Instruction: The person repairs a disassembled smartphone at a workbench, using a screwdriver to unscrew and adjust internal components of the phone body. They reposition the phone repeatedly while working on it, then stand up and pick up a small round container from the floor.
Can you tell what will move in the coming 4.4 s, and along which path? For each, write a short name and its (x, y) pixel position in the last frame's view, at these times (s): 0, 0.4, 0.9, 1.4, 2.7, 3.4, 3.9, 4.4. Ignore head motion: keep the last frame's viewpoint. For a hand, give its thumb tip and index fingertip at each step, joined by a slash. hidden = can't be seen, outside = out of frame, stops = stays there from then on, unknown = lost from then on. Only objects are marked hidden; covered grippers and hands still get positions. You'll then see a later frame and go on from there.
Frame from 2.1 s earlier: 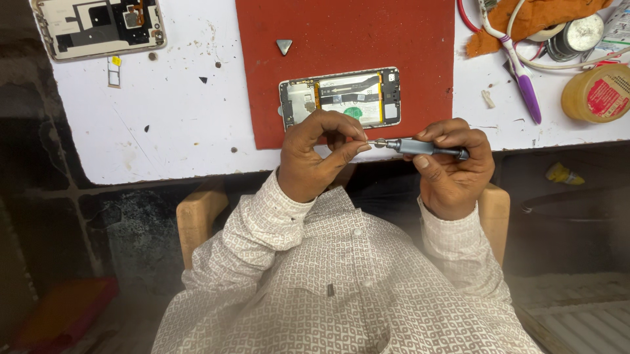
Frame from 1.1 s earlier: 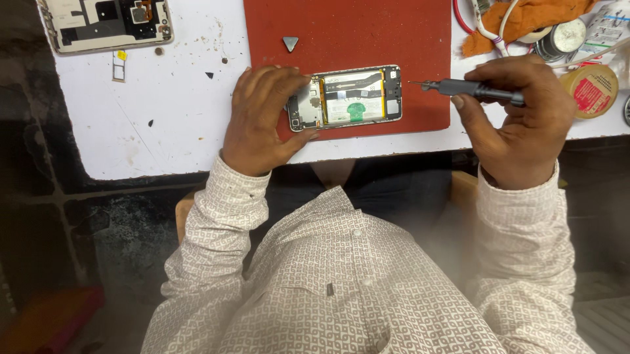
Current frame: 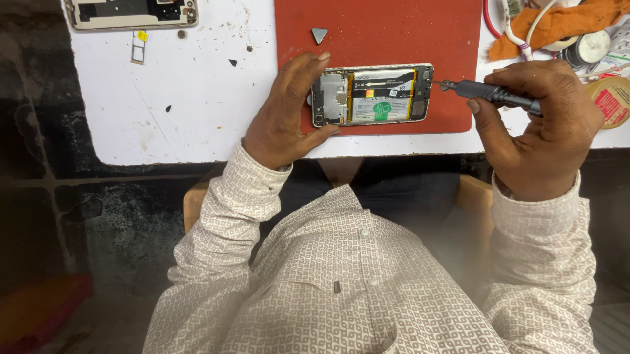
grey precision screwdriver: (484, 91) (492, 92) (495, 92) (488, 93) (461, 67) (460, 59) (465, 61) (462, 54)
opened smartphone body with exposed battery: (371, 95) (373, 95) (373, 95) (373, 94) (369, 94) (392, 107) stops
left hand: (340, 135)/(323, 62) (341, 135)/(323, 61) (342, 134)/(323, 61) (341, 134)/(321, 64) (342, 129)/(321, 55) (398, 111)/(366, 24) (434, 61)/outside unknown
right hand: (479, 102)/(502, 86) (490, 103)/(509, 86) (490, 103)/(511, 87) (481, 98)/(501, 84) (446, 77)/(460, 43) (416, 77)/outside (425, 69)/(448, 3) (443, 63)/(447, 10)

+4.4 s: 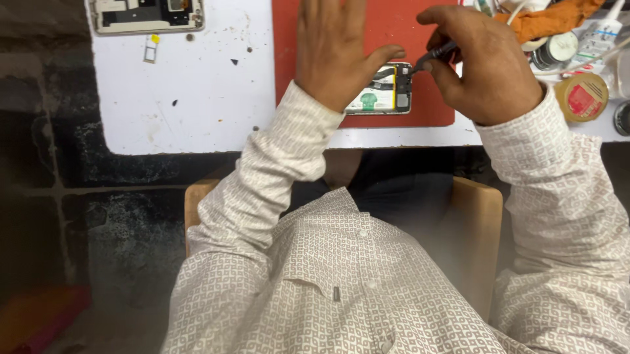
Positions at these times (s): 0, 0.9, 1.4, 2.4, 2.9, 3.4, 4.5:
grey precision screwdriver: (440, 52) (444, 29) (441, 35) stops
small round silver metal container: (558, 49) (558, 49) (558, 49) (558, 49) (584, 45) (616, 41) hidden
right hand: (426, 64)/(426, 14) (429, 25)/(445, 12) (628, 132)/outside (614, 93)/(618, 78) unknown

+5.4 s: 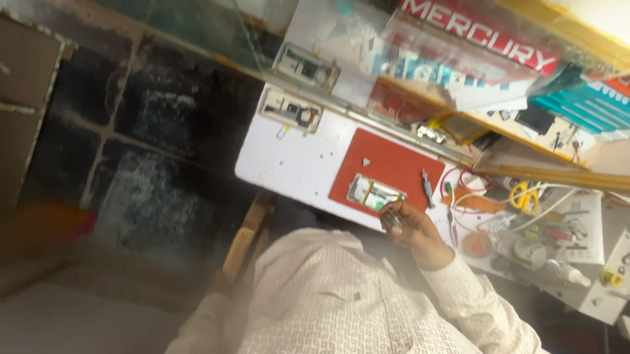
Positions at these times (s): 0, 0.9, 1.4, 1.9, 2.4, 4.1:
small round silver metal container: (392, 218) (241, 240) (204, 232) (254, 206) (279, 184) hidden
left hand: (251, 253)/(228, 245) (185, 171)/(199, 156) (178, 171)/(202, 154) (240, 182)/(268, 172) (242, 150)/(258, 145) (295, 118)/(311, 107)
right hand: (394, 232)/(382, 215) (229, 241)/(242, 217) (209, 212)/(233, 203) (272, 193)/(279, 197) (287, 179)/(290, 180) unknown

